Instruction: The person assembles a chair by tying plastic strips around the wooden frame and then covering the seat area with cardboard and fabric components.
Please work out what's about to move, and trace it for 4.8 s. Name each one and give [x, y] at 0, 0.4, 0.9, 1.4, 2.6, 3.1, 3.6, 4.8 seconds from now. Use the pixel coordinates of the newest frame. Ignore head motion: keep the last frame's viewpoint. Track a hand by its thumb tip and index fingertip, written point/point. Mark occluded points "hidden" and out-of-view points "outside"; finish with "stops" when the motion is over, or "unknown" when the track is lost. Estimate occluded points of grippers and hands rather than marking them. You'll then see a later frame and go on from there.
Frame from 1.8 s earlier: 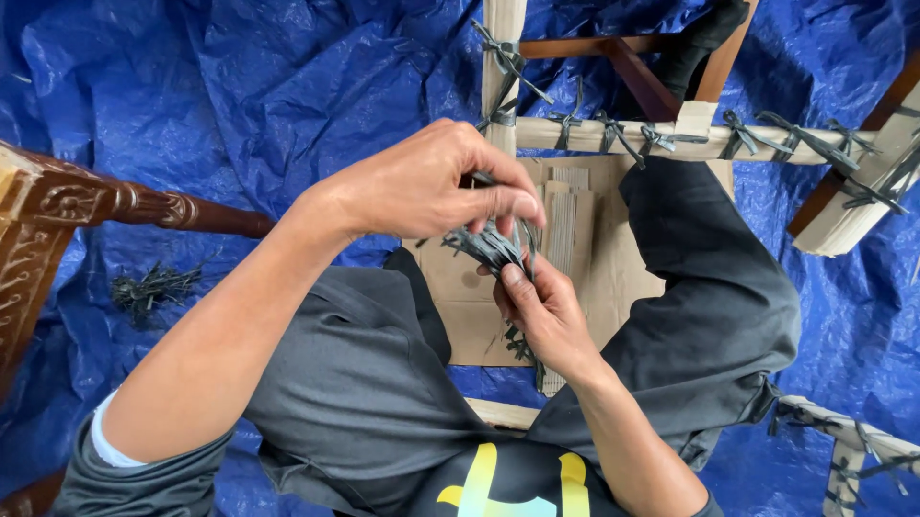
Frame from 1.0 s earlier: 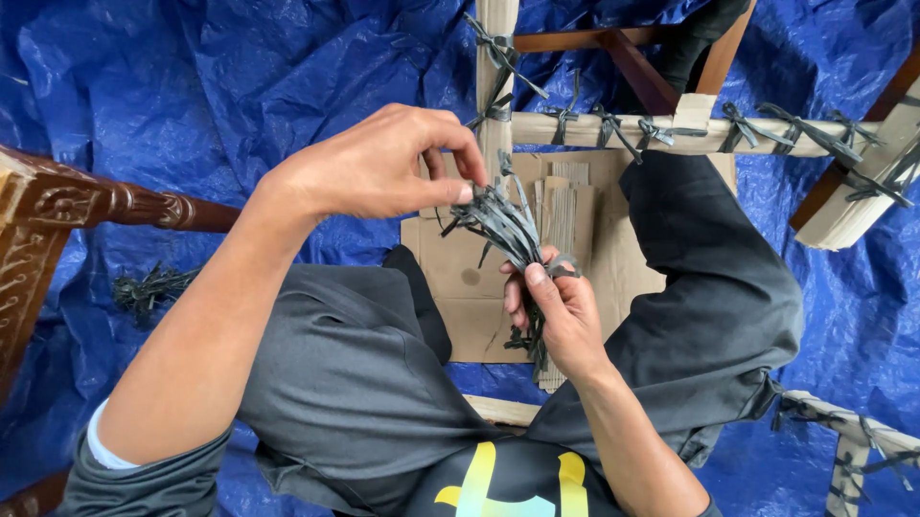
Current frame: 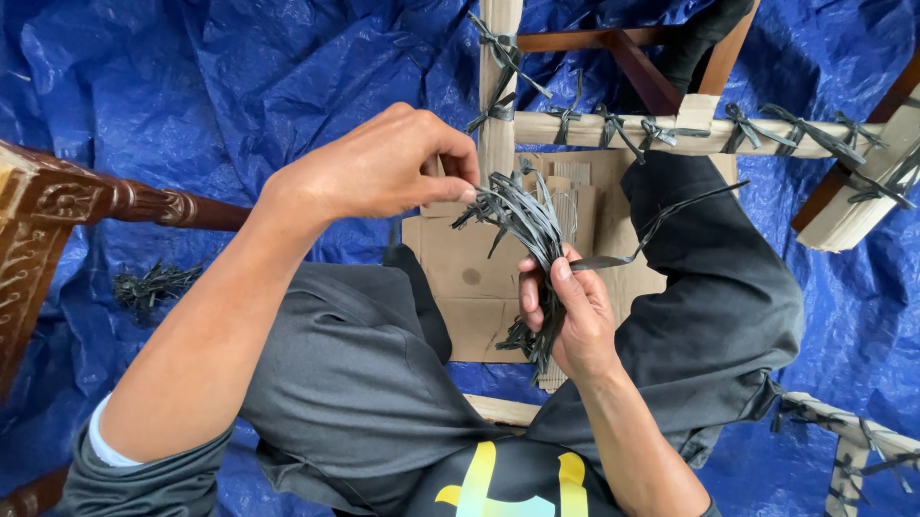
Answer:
bundle of dark grey plastic strips: [545, 263] [503, 256] [481, 314] stops
single dark grey plastic strip: [496, 197] [467, 97] [501, 212] [562, 162] [509, 125] [485, 143] hidden [486, 140]
left hand: [469, 197]/[466, 186] [435, 100]/[428, 86] [480, 208]/[475, 194] [421, 150]/[425, 143] [451, 148]/[445, 151] [457, 153]/[453, 156] [485, 161]/[482, 163] [490, 131]/[479, 152]
right hand: [564, 262]/[528, 265] [527, 289]/[517, 302] [537, 247]/[548, 207] [593, 201]/[580, 203] [523, 151]/[534, 147] [493, 148]/[515, 144] [493, 149]/[486, 134] [492, 153]/[493, 142]

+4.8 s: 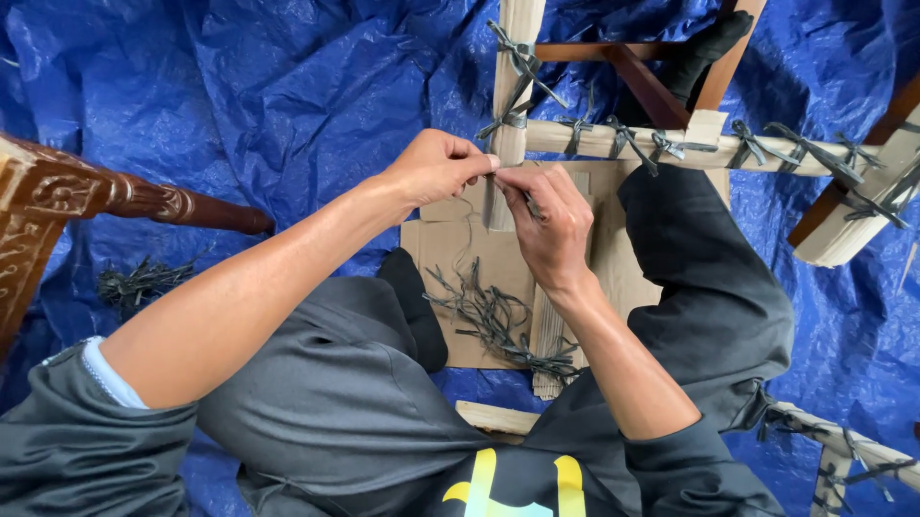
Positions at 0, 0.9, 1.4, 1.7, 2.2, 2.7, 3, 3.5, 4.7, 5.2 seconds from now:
single dark grey plastic strip: [496, 172] [493, 164] [506, 171] [502, 171] [499, 173] [514, 165] [514, 169] [507, 173] [505, 185] [498, 189]
left hand: [499, 164]/[488, 183] [459, 142]/[458, 150] [507, 182]/[500, 171] [502, 183]/[497, 171] [489, 165]/[471, 150] [515, 176]/[502, 160] [504, 180]/[502, 157] [489, 183]/[488, 171] [499, 196]/[485, 190] [488, 195]/[481, 190]
right hand: [503, 183]/[505, 173] [542, 183]/[554, 186] [533, 180]/[531, 169] [500, 190]/[509, 178] [512, 178]/[505, 174] [497, 186]/[499, 181] [507, 180]/[507, 168] [513, 169]/[517, 167] [515, 189]/[513, 188] [508, 189]/[507, 193]

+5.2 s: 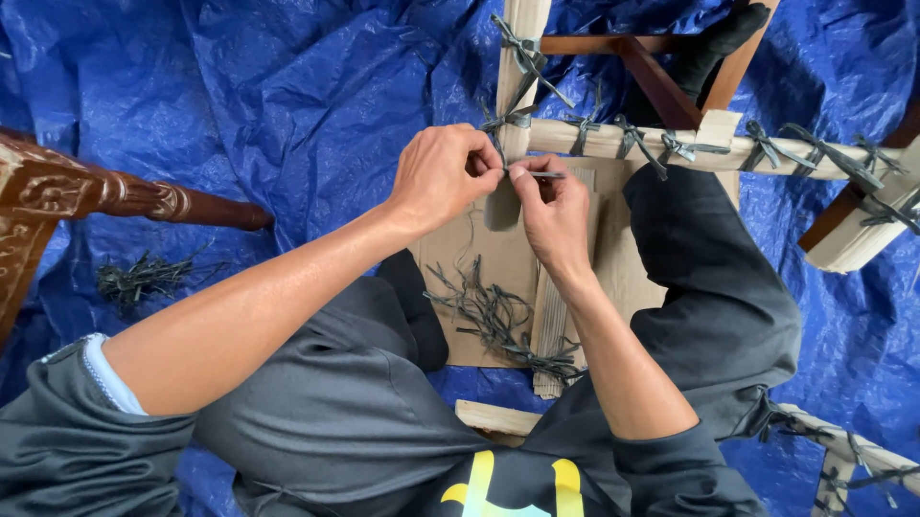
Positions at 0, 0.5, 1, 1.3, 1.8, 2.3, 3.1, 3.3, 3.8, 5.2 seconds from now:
bundle of dark grey plastic strips: [499, 325] [499, 325] [499, 325] [506, 320] [506, 297] [510, 297] [512, 295] [503, 300] [513, 328] [534, 342]
single dark grey plastic strip: [507, 169] [508, 170] [530, 171] stops
single dark grey plastic strip: hidden hidden hidden hidden hidden [472, 220] [488, 197] [484, 202] [452, 189] [532, 183]
left hand: [496, 175]/[489, 169] [493, 174]/[485, 170] [473, 165]/[471, 154] [450, 166]/[448, 157] [435, 166]/[437, 158] [441, 198]/[448, 190] [486, 171]/[482, 184] [480, 155]/[472, 171] [457, 134]/[452, 146] [460, 183]/[473, 187]
right hand: [517, 169]/[515, 174] [520, 162]/[523, 171] [580, 204]/[580, 213] [486, 330]/[520, 301] [500, 304]/[508, 283] [508, 306]/[501, 285] [511, 302]/[504, 288] [506, 311]/[502, 304] [502, 333]/[513, 302] [537, 195]/[537, 192]

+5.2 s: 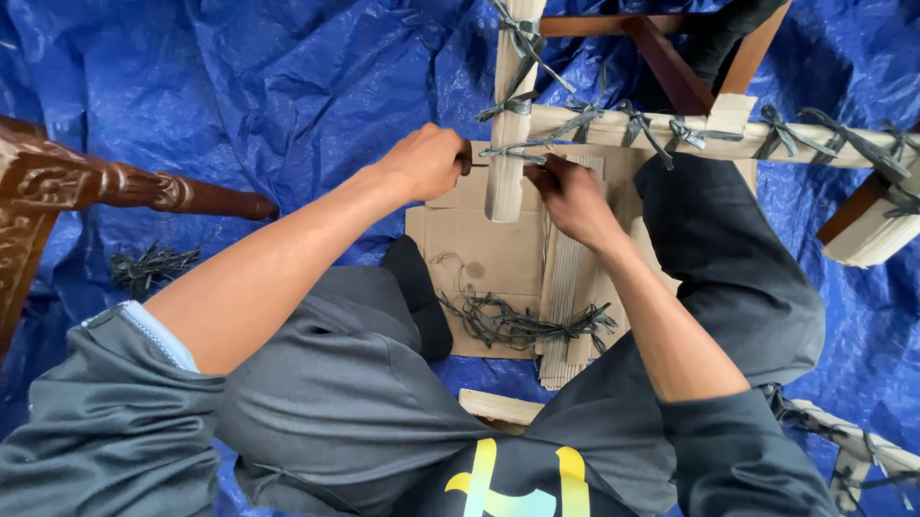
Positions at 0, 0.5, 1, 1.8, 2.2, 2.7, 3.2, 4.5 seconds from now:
single dark grey plastic strip: [526, 161] [531, 176] [529, 179] [505, 187] [500, 194] [501, 196] [513, 190] [498, 185]
left hand: [450, 164]/[465, 168] [449, 191]/[456, 188] [459, 224]/[465, 225] [515, 187]/[503, 190] [482, 194]/[488, 191] [496, 185]/[487, 198] [453, 163]/[445, 173] [472, 186]/[462, 174]
right hand: [532, 174]/[532, 170] [556, 206]/[544, 187] [535, 196]/[532, 188] [508, 210]/[502, 198] [508, 210]/[499, 194] [502, 214]/[504, 204] [554, 204]/[559, 206] [512, 186]/[513, 182]

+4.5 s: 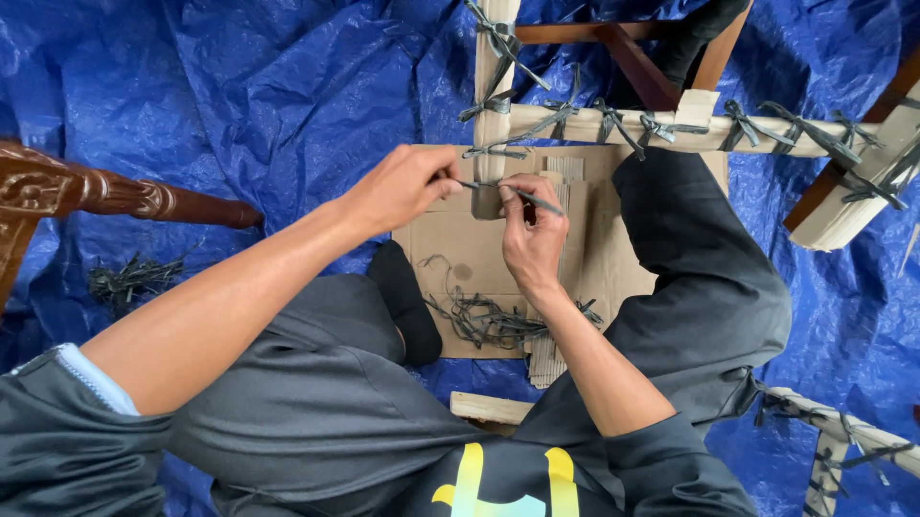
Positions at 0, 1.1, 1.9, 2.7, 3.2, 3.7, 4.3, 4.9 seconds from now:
bundle of dark grey plastic strips: [509, 323] [509, 323] [509, 323] [509, 323] [535, 263] [506, 266] [538, 236] [562, 182]
single dark grey plastic strip: [490, 184] [487, 188] [487, 183] [491, 122] stops
left hand: [464, 187]/[455, 175] [472, 182]/[483, 174] [474, 186]/[477, 175] [392, 118]/[390, 103] [314, 14]/[309, 4] [337, 21]/[335, 8] [356, 47]/[354, 33] [362, 30]/[360, 19]
right hand: [504, 188]/[504, 184] [492, 193]/[487, 185] [496, 192]/[501, 187] [516, 246]/[525, 236] [507, 295]/[506, 239] [489, 261]/[491, 249] [526, 220]/[521, 227] [533, 222]/[588, 219]

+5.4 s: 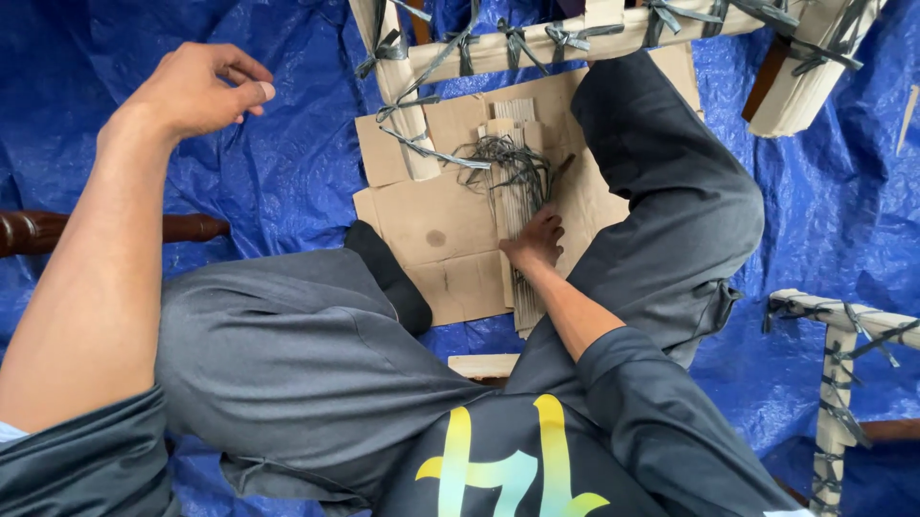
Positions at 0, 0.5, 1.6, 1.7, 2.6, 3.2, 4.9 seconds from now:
bundle of dark grey plastic strips: [526, 175] [538, 166] [534, 157] [535, 154] [758, 184] outside hidden
stack of corrugated cardboard strips: [522, 215] [534, 212] [532, 225] [535, 226] hidden outside hidden
wooden chair wrapped in cardboard: [582, 34] [582, 34] [582, 34] [582, 34] [582, 34] [582, 34] outside
left hand: [260, 91]/[263, 80] [253, 95]/[257, 85] [244, 99]/[247, 88] [242, 102]/[245, 92] [243, 99]/[241, 88] [212, 100]/[214, 87] outside
right hand: [501, 245]/[553, 206] [508, 227]/[550, 208] [507, 216]/[550, 203] [509, 215]/[550, 202] [566, 302]/[545, 307] [893, 312]/outside unknown

